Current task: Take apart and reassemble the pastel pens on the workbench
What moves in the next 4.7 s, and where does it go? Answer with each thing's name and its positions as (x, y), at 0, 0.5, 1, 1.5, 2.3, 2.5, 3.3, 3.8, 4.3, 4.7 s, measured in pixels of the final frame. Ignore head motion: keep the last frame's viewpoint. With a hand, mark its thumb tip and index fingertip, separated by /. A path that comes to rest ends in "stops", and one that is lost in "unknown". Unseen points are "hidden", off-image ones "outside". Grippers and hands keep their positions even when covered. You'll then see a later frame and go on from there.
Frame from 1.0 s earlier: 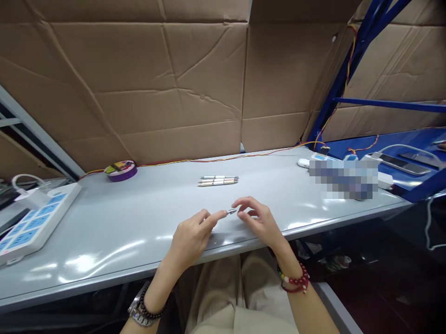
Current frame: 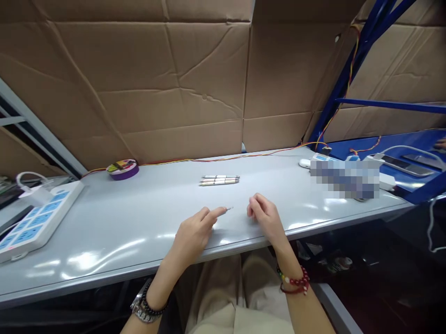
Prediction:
light blue pen: (223, 211) (217, 213) (200, 216) (201, 209) stops
cream pen: (219, 184) (219, 184) (218, 182) (243, 163) (237, 220) (229, 218) (230, 218) (225, 216) stops
silver pen tip cone: (245, 206) (250, 200) (255, 196) stops
left hand: (212, 221)/(226, 211) (215, 219)/(217, 216) (203, 216)/(212, 214) (203, 214)/(209, 203) (227, 228)/(225, 217) (223, 229)/(226, 224) (221, 226)/(221, 230) (219, 220)/(221, 224) (217, 222)/(219, 229) (224, 225)/(221, 230)
right hand: (252, 199)/(254, 213) (251, 195)/(257, 201) (237, 181)/(236, 183) (261, 156)/(257, 160) (252, 204)/(262, 220) (241, 211)/(251, 228) (242, 214)/(249, 226) (238, 220)/(244, 230) (235, 226)/(235, 223) (241, 220)/(239, 225)

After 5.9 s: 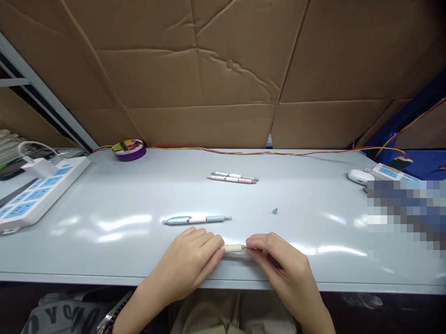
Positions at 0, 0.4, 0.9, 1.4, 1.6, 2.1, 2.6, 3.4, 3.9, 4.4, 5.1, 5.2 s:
cream pen: (227, 249) (224, 250) (221, 239) (200, 221) (200, 224) (188, 230) stops
pink pen: (232, 179) (232, 179) (232, 179) (232, 179) (232, 179) (232, 179) (232, 177) (256, 258) (263, 257) (253, 252) (239, 245) (239, 244)
silver pen tip cone: (248, 247) (251, 246) (269, 233) (283, 217) (276, 212) stops
left hand: (220, 248)/(216, 259) (217, 247)/(211, 261) (217, 240)/(218, 246) (197, 223)/(202, 218) (199, 226)/(206, 223) (187, 226)/(192, 228) (167, 235)/(174, 253) (217, 258)/(202, 275) (218, 251)/(201, 273) (222, 254)/(208, 283) (216, 241)/(216, 260) (220, 246)/(221, 248)
right hand: (254, 250)/(246, 250) (258, 251)/(250, 248) (271, 237)/(269, 235) (288, 220)/(281, 219) (280, 215)/(271, 210) (279, 208)/(279, 194) (248, 182)/(247, 187) (293, 227)/(300, 261) (302, 226)/(299, 261) (295, 225)/(288, 255) (281, 228)/(285, 261) (279, 229)/(285, 261)

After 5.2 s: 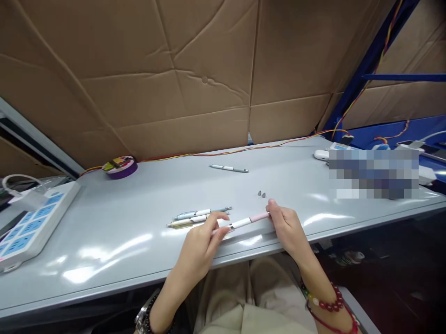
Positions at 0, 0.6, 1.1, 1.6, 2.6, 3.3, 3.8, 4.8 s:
pink pen: (241, 224) (241, 224) (241, 237) (235, 233) (240, 232) (239, 229) (227, 237) (217, 234)
silver pen tip cone: hidden hidden (275, 233) (269, 226) (272, 226) (281, 225) (276, 222) (267, 218)
left hand: (226, 226)/(227, 229) (232, 232)/(228, 227) (236, 241)/(226, 235) (223, 228)/(220, 247) (238, 236)/(237, 236) (228, 232)/(241, 225) (233, 239)/(256, 233) (223, 235)/(244, 229)
right hand: (268, 202)/(277, 225) (271, 203)/(277, 226) (275, 225)/(279, 242) (268, 231)/(262, 221) (274, 226)/(267, 224) (282, 216)/(285, 239) (262, 232)/(268, 246) (268, 221)/(263, 220)

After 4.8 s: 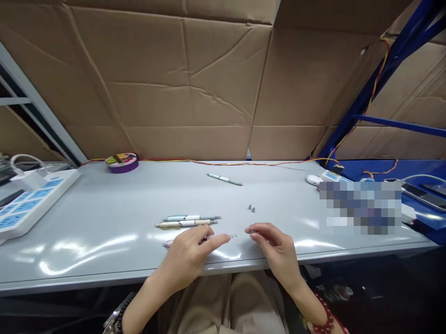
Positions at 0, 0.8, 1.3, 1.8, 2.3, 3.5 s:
silver pen tip cone: (252, 231) (260, 220) (264, 219) stops
left hand: (208, 241)/(229, 238) (208, 243)/(230, 238) (208, 243)/(231, 238) (213, 246)/(232, 244) stops
right hand: (253, 234)/(248, 232) (264, 221)/(259, 221) (264, 221)/(259, 217) (242, 248)/(238, 246) stops

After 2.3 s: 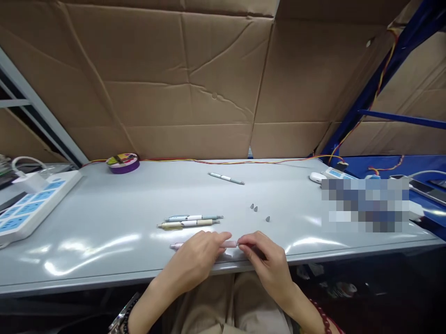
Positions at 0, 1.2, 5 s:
pink pen: (208, 245) (209, 246) (216, 219)
left hand: (221, 247)/(230, 238) (218, 249)/(231, 244) (216, 263)/(235, 261)

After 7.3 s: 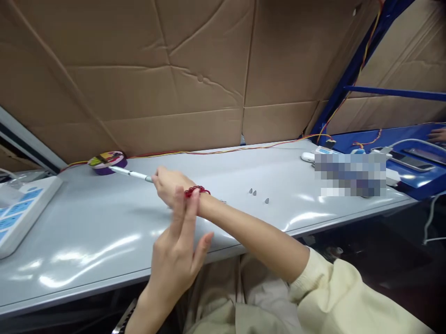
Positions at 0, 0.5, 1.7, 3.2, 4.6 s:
pale green pen: (134, 173) (132, 200) (226, 223) (226, 223) (216, 225)
silver pen tip cone: hidden hidden (243, 219) (244, 218) (270, 194)
right hand: (154, 181)/(155, 186) (156, 188)/(164, 204) (241, 226)/(240, 222) (243, 219)/(242, 223) (273, 194)/(273, 194)

